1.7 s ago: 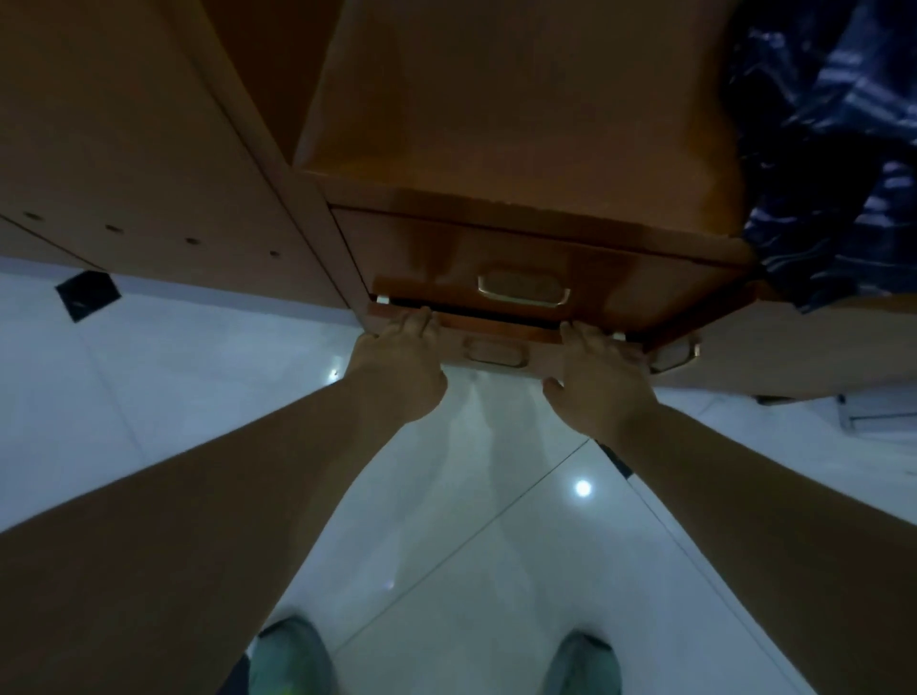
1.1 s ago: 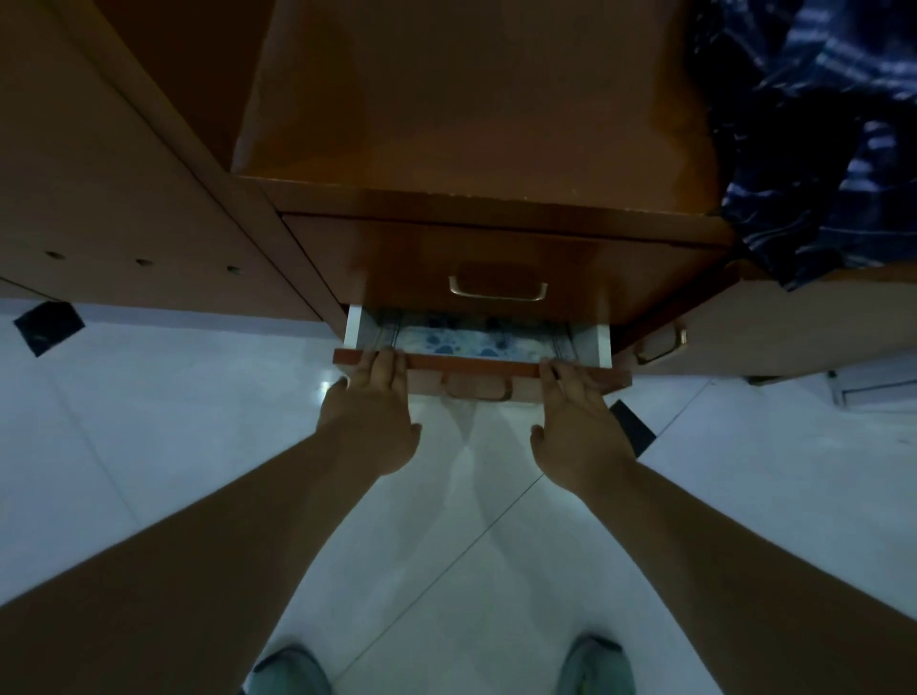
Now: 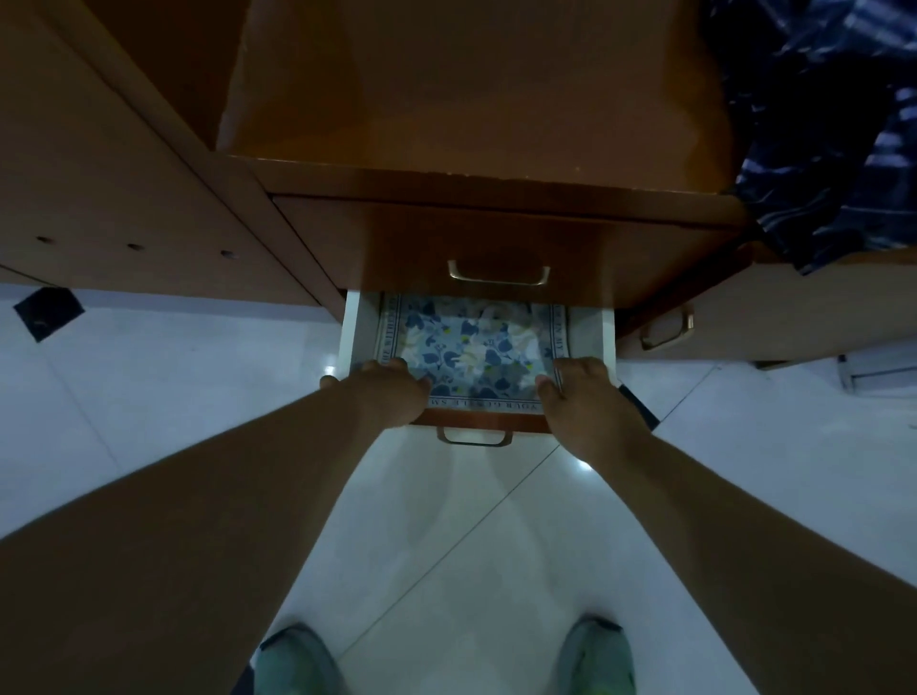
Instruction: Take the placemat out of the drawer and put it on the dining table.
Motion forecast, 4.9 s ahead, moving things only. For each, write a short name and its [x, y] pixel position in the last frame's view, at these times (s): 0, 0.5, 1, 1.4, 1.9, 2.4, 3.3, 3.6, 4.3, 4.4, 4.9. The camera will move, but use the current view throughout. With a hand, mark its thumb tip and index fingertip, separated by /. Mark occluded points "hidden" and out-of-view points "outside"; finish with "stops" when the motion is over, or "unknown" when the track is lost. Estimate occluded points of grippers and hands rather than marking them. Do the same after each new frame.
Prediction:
blue floral placemat: [473, 351] [479, 345] [489, 344] [482, 324] [458, 389] [502, 476] hidden hidden hidden hidden hidden
right hand: [541, 379]/[554, 369] [546, 382]/[555, 378] [550, 383]/[552, 374] [561, 368]/[558, 357] [550, 416]/[556, 398] [598, 464]/[582, 423] unknown

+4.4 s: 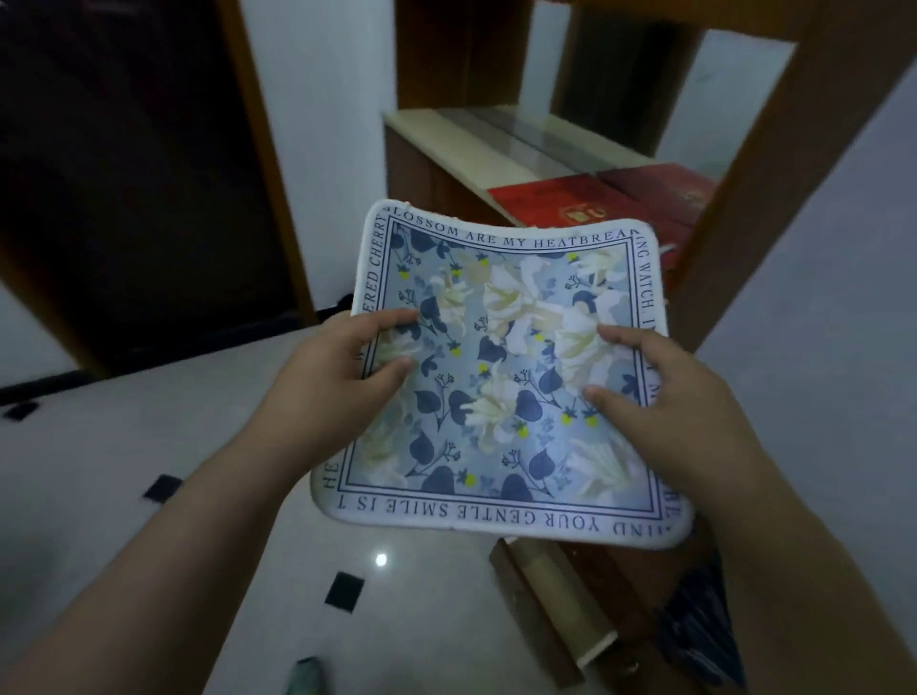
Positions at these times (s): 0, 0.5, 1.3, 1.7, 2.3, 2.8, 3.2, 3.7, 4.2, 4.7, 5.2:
blue floral placemat: [504, 373] [26, 431] outside outside hidden hidden outside outside outside outside outside
left hand: [414, 355]/[419, 307] outside outside unknown
right hand: [588, 390]/[599, 329] [101, 399]/[91, 335] outside outside outside unknown

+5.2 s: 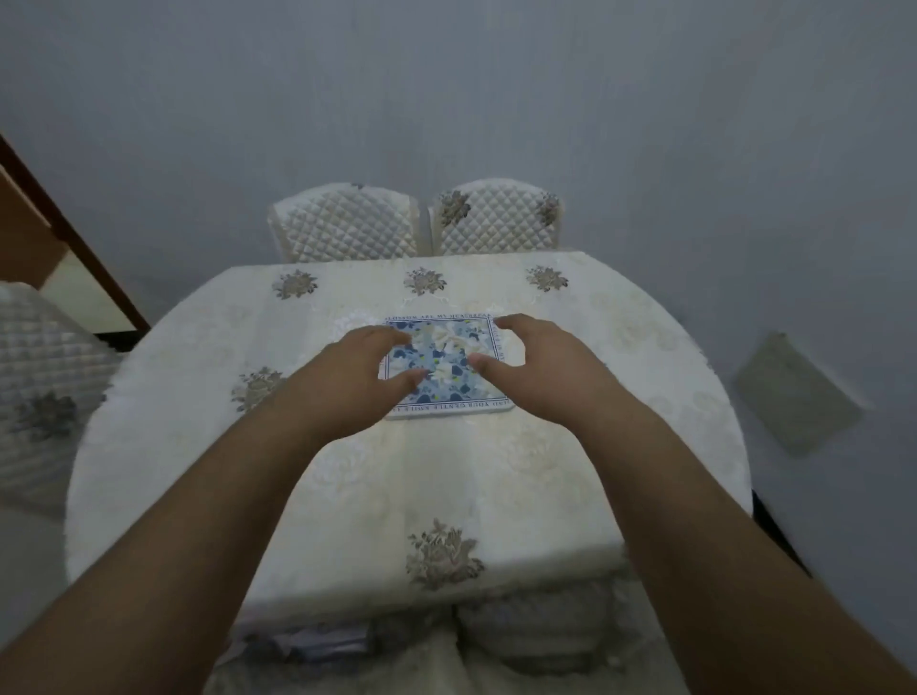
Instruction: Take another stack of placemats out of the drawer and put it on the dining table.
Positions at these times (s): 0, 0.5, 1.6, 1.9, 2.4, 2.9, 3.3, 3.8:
left hand: [425, 369]/[409, 332] outside unknown
right hand: [471, 356]/[497, 317] outside/[186, 582] unknown

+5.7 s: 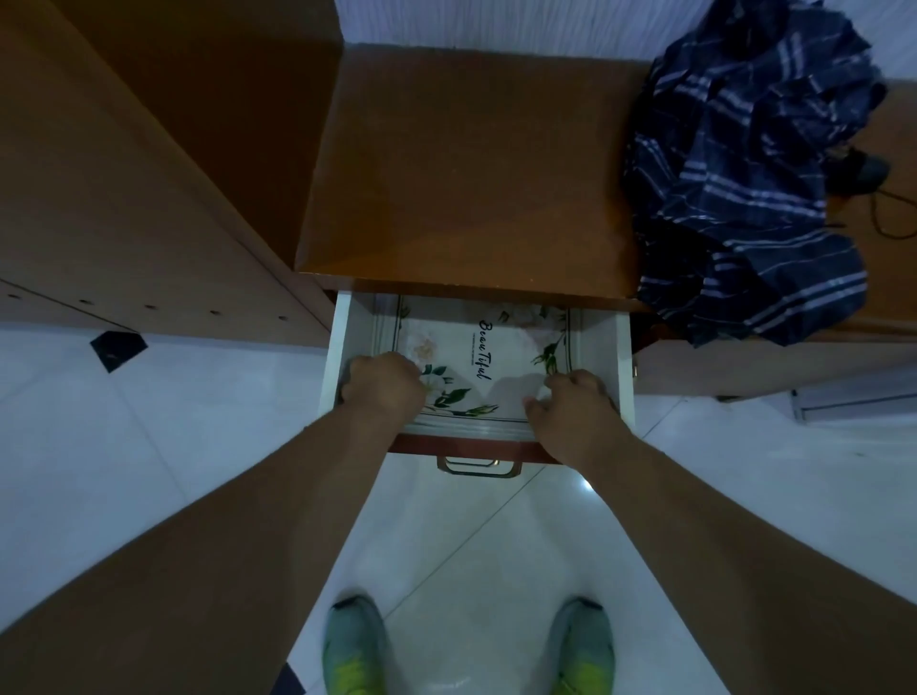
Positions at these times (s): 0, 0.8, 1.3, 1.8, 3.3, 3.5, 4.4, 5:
stack of floral placemats: [480, 365] [482, 367] [465, 367] [477, 397] hidden hidden hidden hidden
white rose-print "Beautiful" placemat: [480, 358] [482, 358] [465, 358] [476, 392] hidden hidden hidden hidden
left hand: [406, 380]/[413, 372] [398, 382]/[418, 363] [372, 388]/[386, 335] [387, 415]/[393, 402] unknown
right hand: [529, 397]/[548, 387] [568, 418]/[555, 385] [540, 382]/[542, 365] [559, 448]/[549, 394] unknown

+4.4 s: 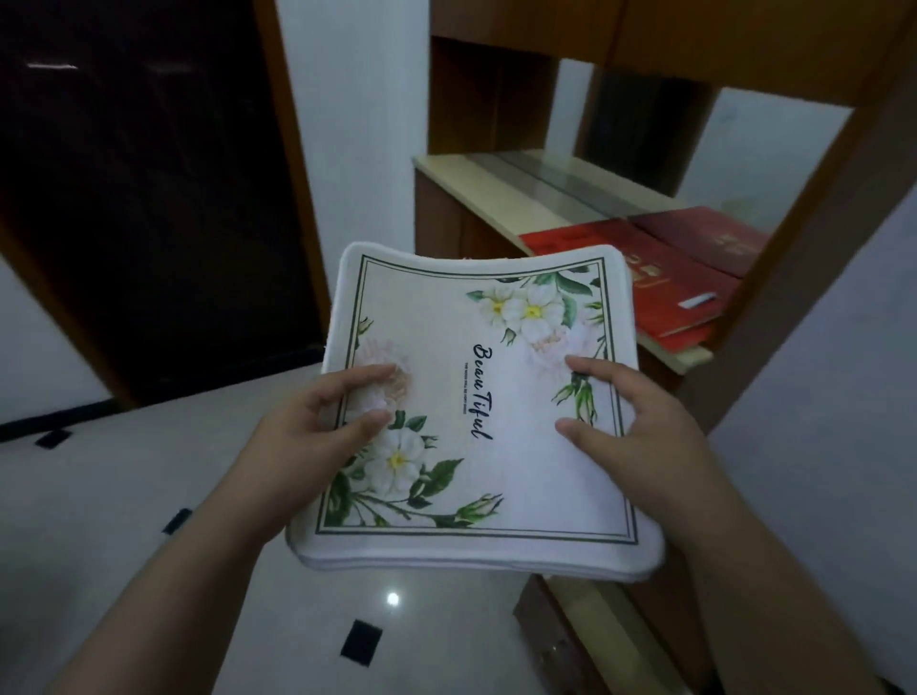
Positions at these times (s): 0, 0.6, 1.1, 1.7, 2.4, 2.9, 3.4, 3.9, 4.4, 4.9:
stack of floral placemats: [480, 404] [29, 407] outside outside outside outside outside outside outside outside
white rose-print "Beautiful" placemat: [480, 400] outside outside outside outside outside outside outside outside outside
left hand: [388, 410]/[392, 366] outside outside outside unknown
right hand: [559, 426]/[568, 361] outside outside outside outside outside outside outside outside outside

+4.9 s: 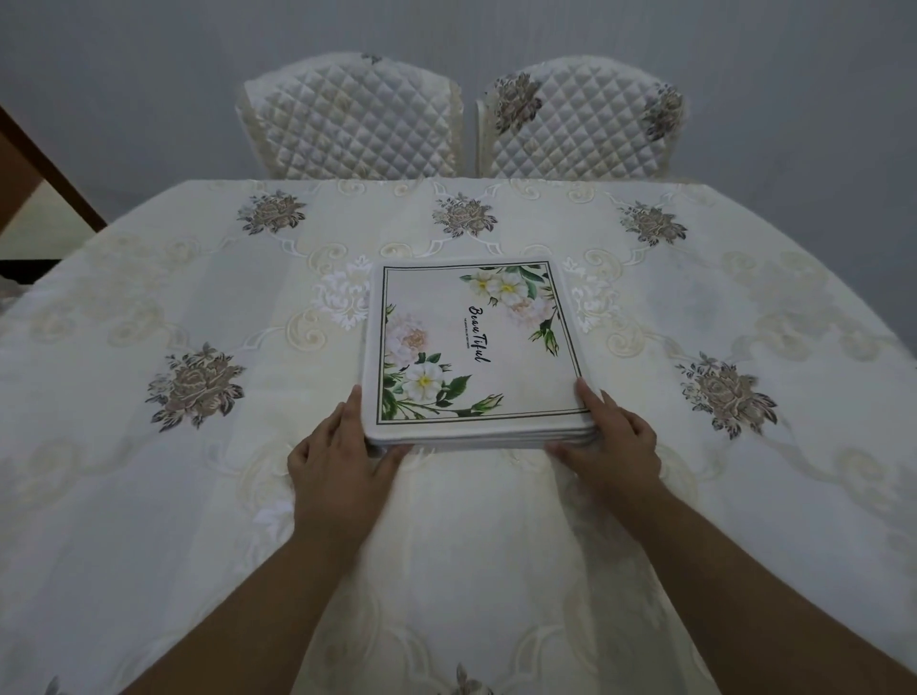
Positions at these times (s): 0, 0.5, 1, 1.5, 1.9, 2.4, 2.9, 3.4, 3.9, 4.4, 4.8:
stack of floral placemats: [474, 353] [418, 331] stops
white rose-print "Beautiful" placemat: [474, 345] [477, 342] [626, 430] outside outside outside [797, 556] [796, 567] [814, 576] stops
left hand: [401, 437]/[349, 387] [386, 394]/[361, 387] [466, 510]/[500, 489] outside outside [777, 682]/[812, 593] [673, 653]/[669, 595] [675, 663]/[671, 609] outside/[819, 620] [742, 589]/[684, 522] [741, 483]/[695, 427]
right hand: [551, 442]/[585, 381] [569, 411]/[579, 389] [906, 603]/[857, 545] outside outside outside outside outside outside/[859, 609] [884, 588]/[869, 518] [783, 463]/[787, 418]

